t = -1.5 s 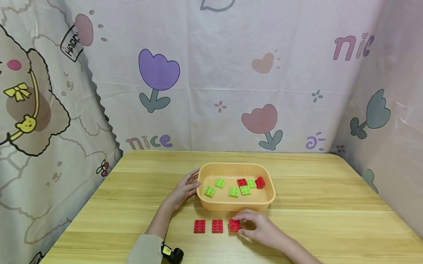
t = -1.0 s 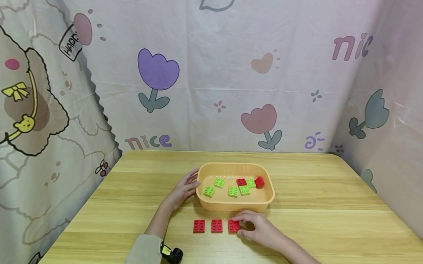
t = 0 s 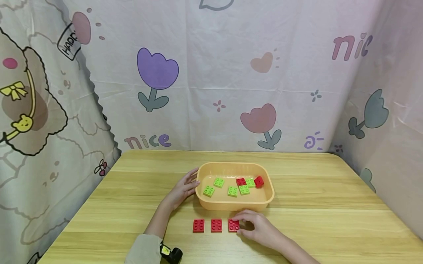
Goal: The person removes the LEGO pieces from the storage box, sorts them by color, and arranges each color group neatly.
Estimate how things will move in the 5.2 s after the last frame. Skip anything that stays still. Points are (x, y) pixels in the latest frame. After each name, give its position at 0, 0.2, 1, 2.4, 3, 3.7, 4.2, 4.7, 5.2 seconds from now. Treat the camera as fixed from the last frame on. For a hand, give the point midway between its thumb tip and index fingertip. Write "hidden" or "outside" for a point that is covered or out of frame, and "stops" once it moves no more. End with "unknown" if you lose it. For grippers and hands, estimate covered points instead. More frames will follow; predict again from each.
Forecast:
right hand: (230, 229) (229, 229) (229, 228) (231, 199) (230, 178) (228, 183) (226, 180) (230, 183) (230, 184)

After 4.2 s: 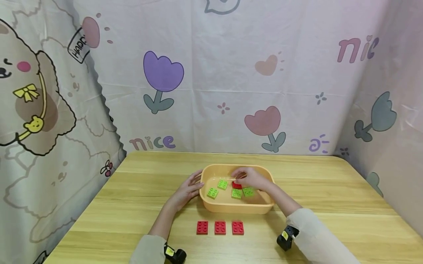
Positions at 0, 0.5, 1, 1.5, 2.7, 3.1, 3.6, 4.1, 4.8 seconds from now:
red LEGO brick: (237, 185) (237, 184) (236, 184) (236, 182) (240, 185) (247, 192) (254, 209) (259, 220) (258, 226)
right hand: (230, 182) (234, 185) (234, 186) (233, 184) (238, 186) (245, 194) (252, 211) (257, 223) (256, 229)

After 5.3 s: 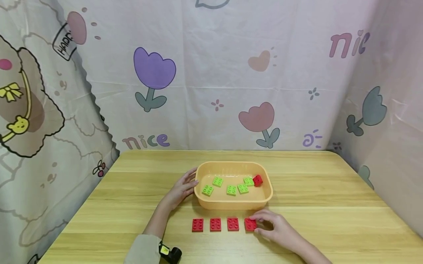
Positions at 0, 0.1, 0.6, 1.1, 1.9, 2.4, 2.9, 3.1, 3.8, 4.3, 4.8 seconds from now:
right hand: (249, 227) (248, 227) (248, 226) (247, 226) (247, 226) (246, 226) (247, 225) (249, 224) (248, 209) (242, 187) (236, 181)

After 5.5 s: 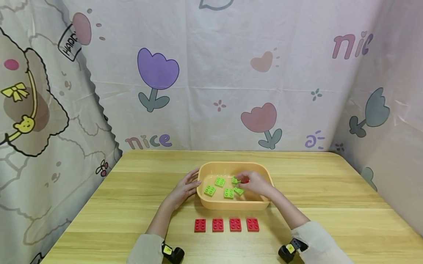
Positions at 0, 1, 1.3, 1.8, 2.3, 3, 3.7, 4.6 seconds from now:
red LEGO brick: (245, 180) (242, 181) (242, 182) (240, 181) (236, 180) (235, 177) (242, 183) (261, 201)
right hand: (233, 184) (239, 184) (239, 184) (238, 184) (233, 182) (233, 180) (240, 185) (259, 204)

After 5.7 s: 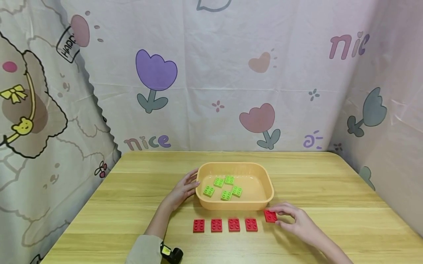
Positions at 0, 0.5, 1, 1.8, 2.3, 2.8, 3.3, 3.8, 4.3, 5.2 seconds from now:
red LEGO brick: (270, 216) (269, 221) (267, 223) stops
right hand: (269, 219) (268, 224) (266, 227) (265, 226) (266, 223) (265, 220) (259, 211) (245, 192) (236, 187) (233, 191)

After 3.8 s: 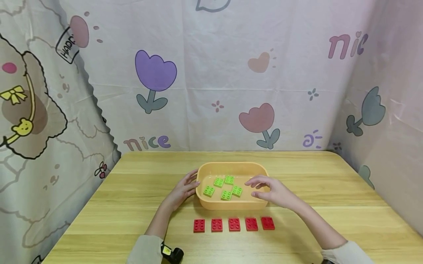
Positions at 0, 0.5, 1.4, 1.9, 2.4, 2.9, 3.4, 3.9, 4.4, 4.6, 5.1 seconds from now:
lime green LEGO brick: (237, 191) (237, 191) (235, 191) (234, 190) (232, 187) (232, 187) (229, 192) (223, 202) (217, 217) (213, 221) (203, 234)
right hand: (245, 192) (236, 186) (233, 191) (231, 192) (229, 189) (228, 190) (224, 195) (219, 206) (212, 221) (208, 225) (198, 237)

